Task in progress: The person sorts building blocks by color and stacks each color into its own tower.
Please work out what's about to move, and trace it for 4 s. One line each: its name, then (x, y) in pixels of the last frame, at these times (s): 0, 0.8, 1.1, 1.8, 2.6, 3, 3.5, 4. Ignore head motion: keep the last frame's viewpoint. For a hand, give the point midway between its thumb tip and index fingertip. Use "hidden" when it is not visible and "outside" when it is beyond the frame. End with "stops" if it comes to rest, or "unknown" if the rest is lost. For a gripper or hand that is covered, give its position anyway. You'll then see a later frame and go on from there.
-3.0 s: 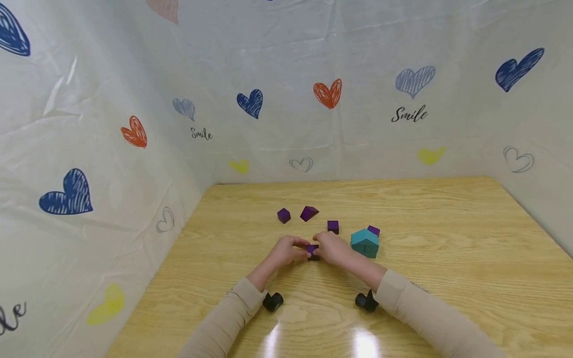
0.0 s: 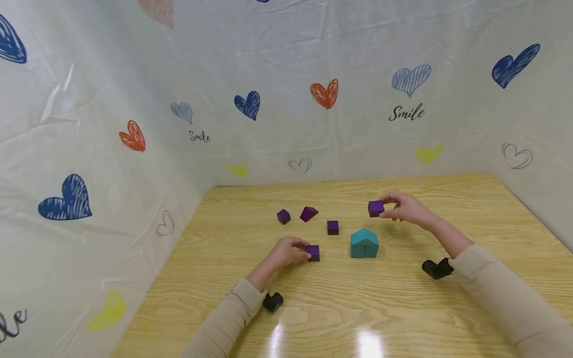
purple cube block: (376, 208) (332, 247) (326, 254) stops
left hand: (309, 253) (309, 252) (309, 252) (308, 252) (304, 253) (304, 253) (304, 251) (278, 219)
right hand: (378, 210) (333, 248) (328, 255) (325, 260) (322, 257) stops

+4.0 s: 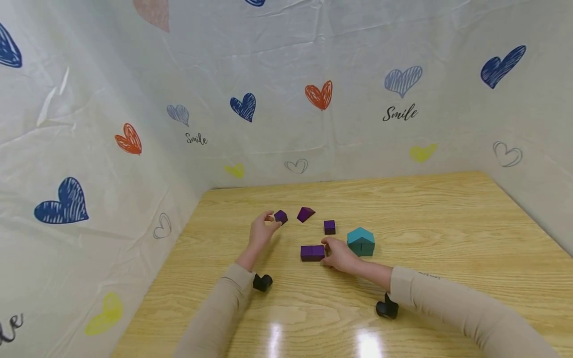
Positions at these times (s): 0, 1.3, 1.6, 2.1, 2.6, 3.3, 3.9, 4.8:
purple cube block: (281, 217) (282, 219) (282, 219) (288, 226) (298, 237) (304, 245) stops
left hand: (275, 220) (277, 222) (278, 222) (285, 228) (295, 240) (301, 248) stops
right hand: (319, 254) (318, 256) (318, 256) (318, 255) (319, 254) (319, 255) (319, 255) (325, 224)

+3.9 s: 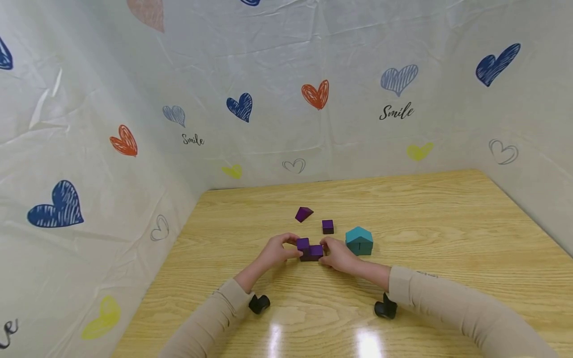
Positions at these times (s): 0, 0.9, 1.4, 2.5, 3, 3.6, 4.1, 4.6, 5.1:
purple cube block: (328, 227) (328, 227) (327, 227) (326, 229) (326, 228) (324, 228) (325, 229) (326, 233) (327, 239)
right hand: (317, 255) (323, 223) (327, 237) (324, 230) (327, 239) (325, 239) (324, 237) (324, 235) (328, 241)

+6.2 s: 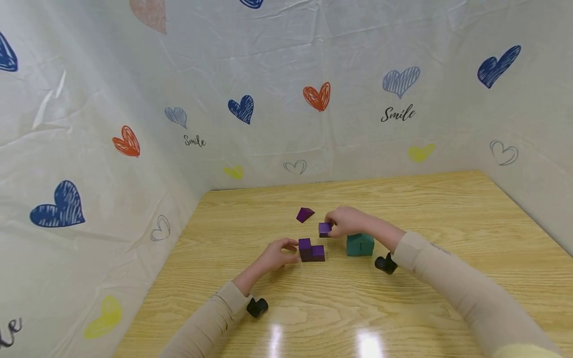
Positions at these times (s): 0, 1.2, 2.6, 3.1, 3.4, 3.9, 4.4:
purple cube block: (325, 230) (325, 248) (317, 247) stops
right hand: (327, 233) (323, 249) (318, 252) stops

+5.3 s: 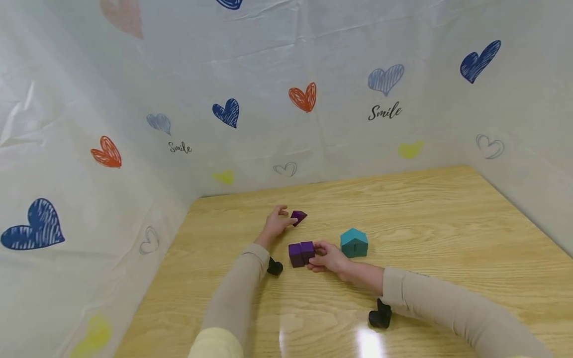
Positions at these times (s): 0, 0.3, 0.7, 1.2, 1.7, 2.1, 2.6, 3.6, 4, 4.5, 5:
purple triangular block: (298, 217) (299, 215) (298, 216) (297, 216) (300, 230) (298, 238) (299, 241) stops
left hand: (290, 213) (296, 215) (293, 218) (291, 217) (294, 232) (293, 241) (292, 244) (292, 246) (293, 257) (293, 255) (292, 250)

